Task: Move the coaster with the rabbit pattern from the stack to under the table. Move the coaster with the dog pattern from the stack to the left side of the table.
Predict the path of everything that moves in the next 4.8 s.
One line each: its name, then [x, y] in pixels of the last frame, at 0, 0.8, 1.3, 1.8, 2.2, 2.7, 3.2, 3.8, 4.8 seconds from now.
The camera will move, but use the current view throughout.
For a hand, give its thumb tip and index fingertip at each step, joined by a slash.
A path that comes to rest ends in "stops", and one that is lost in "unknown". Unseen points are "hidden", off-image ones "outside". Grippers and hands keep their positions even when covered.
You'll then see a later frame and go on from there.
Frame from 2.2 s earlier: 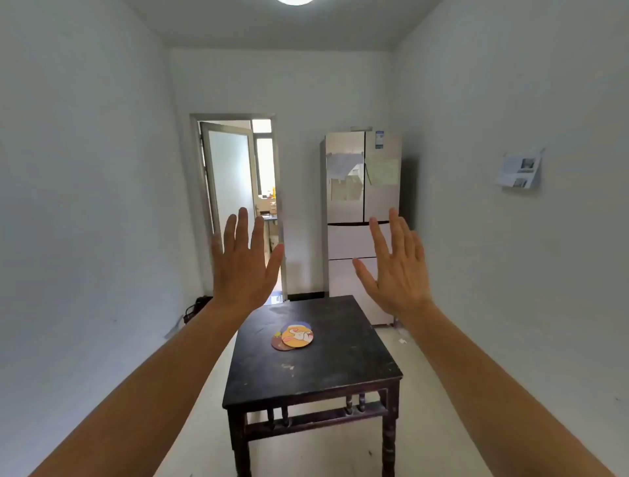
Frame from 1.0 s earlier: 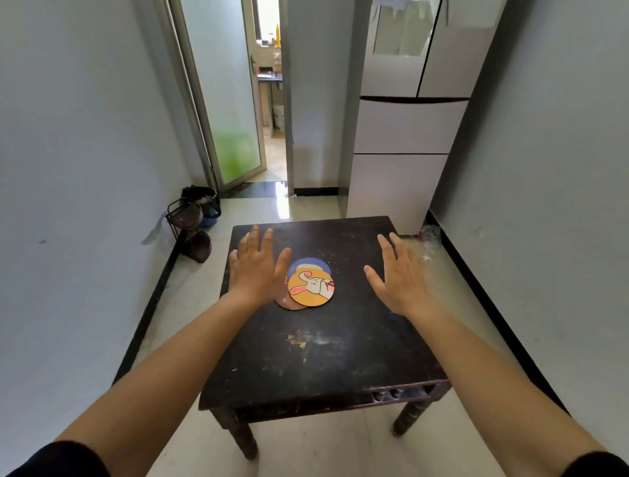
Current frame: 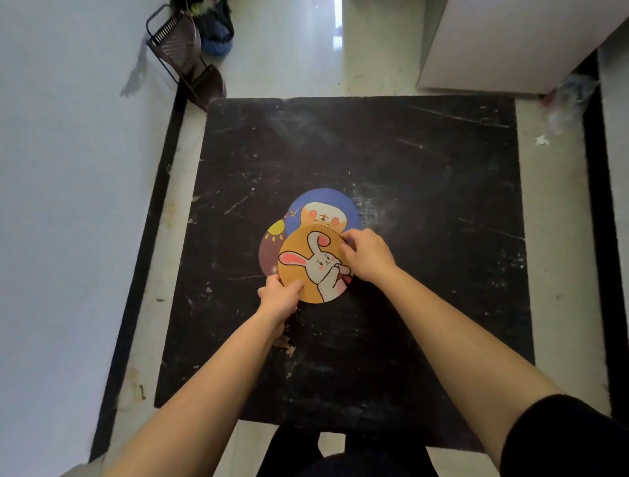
yellow rabbit coaster: [316, 264] [335, 363] [339, 372] [335, 378] stops
blue dog coaster: [322, 215] [322, 215] [322, 215] [322, 215] [322, 215] [320, 228] [330, 234] [462, 385] outside
left hand: [302, 279]/[287, 277] [291, 368]/[297, 354] [298, 383]/[291, 354] [297, 381]/[290, 351] [293, 296]/[281, 271] [300, 263]/[305, 244] [308, 266]/[310, 261] [392, 364]/[425, 349] outside
right hand: [341, 242]/[341, 240] [375, 375]/[378, 363] [375, 394]/[386, 366] [368, 400]/[373, 372] [370, 299]/[378, 268] [350, 224]/[364, 213] [370, 255]/[366, 243] [567, 407]/[565, 386] outside

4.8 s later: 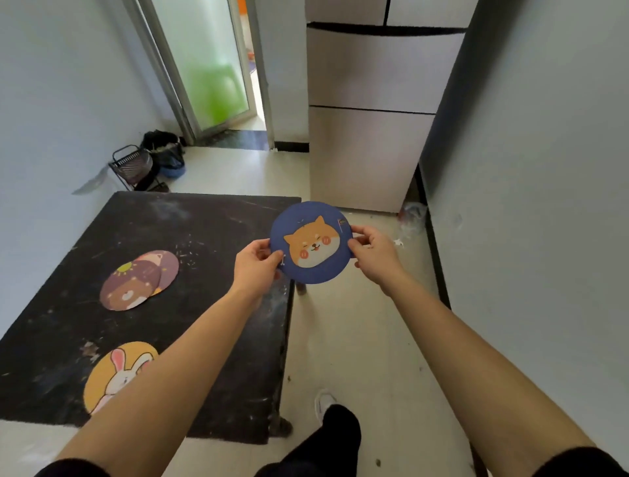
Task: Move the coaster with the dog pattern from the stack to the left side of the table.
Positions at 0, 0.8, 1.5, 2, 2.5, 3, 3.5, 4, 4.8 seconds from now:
blue dog coaster: [312, 242] [241, 244] [265, 281] stops
left hand: [279, 251]/[276, 241] [232, 259]/[217, 262] [267, 293]/[261, 296] [266, 297]/[259, 292] [249, 293]/[232, 307] [126, 120]/[74, 104] [192, 71]/[157, 54] [186, 57]/[156, 47] [100, 160]/[74, 174]
right hand: [350, 239]/[347, 227] [260, 222]/[255, 222] [280, 262]/[269, 260] [283, 261]/[269, 265] [269, 254]/[266, 255] [179, 96]/[166, 67] [216, 62]/[205, 34] [203, 47]/[190, 28] [76, 134]/[44, 126]

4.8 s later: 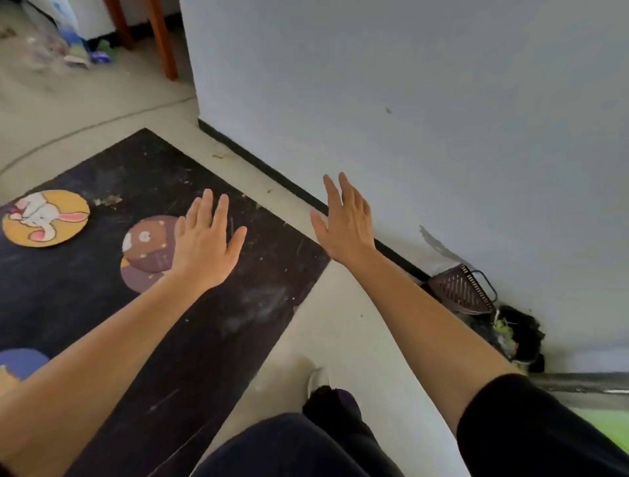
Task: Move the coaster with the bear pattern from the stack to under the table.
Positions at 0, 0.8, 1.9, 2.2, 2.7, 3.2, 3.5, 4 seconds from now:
brown coaster with bear and sun: [155, 244] [157, 242] [214, 269] [216, 296] [225, 340] stops
left hand: [242, 229]/[222, 198] [162, 279]/[160, 272] [202, 309]/[211, 326] [206, 329]/[191, 322] [206, 374]/[192, 374] [213, 371]/[199, 369] [213, 368]/[194, 375] [218, 375]/[202, 377]
right hand: [314, 209]/[329, 177] [175, 227]/[177, 212] [225, 259]/[214, 252] [248, 283]/[236, 275] [259, 325]/[253, 316] [262, 315]/[243, 301] stops

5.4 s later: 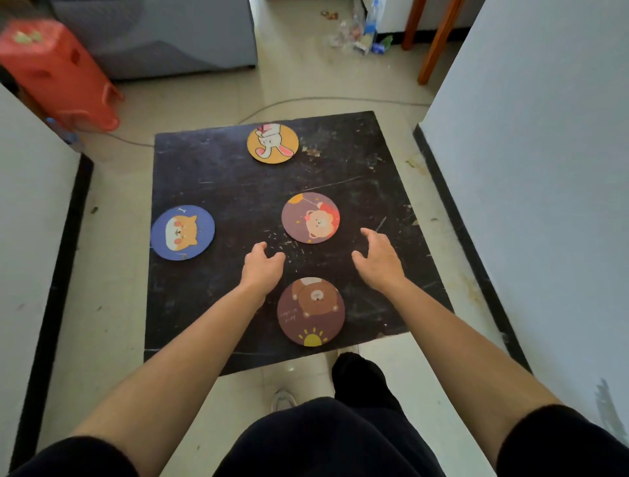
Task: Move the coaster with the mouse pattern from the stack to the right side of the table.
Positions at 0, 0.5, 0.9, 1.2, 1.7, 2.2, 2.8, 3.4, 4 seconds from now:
purple coaster with mouse-like animal and balloon: [311, 217] [313, 212] [312, 219] [331, 233] [385, 241] [431, 208] [424, 171] [378, 187] [376, 197]
left hand: [280, 253]/[261, 242] [296, 239]/[278, 237] [302, 242]/[291, 244] [319, 250]/[304, 256] [365, 262]/[366, 249] [413, 222]/[410, 216] [418, 184]/[404, 188] [379, 205]/[372, 208] [396, 216]/[394, 210]
right hand: [351, 251]/[361, 228] [334, 214]/[340, 199] [334, 210]/[334, 210] [359, 222]/[355, 220] [408, 234]/[409, 223] [455, 203]/[448, 188] [441, 148]/[440, 146] [379, 162]/[373, 163] [371, 175]/[353, 182]

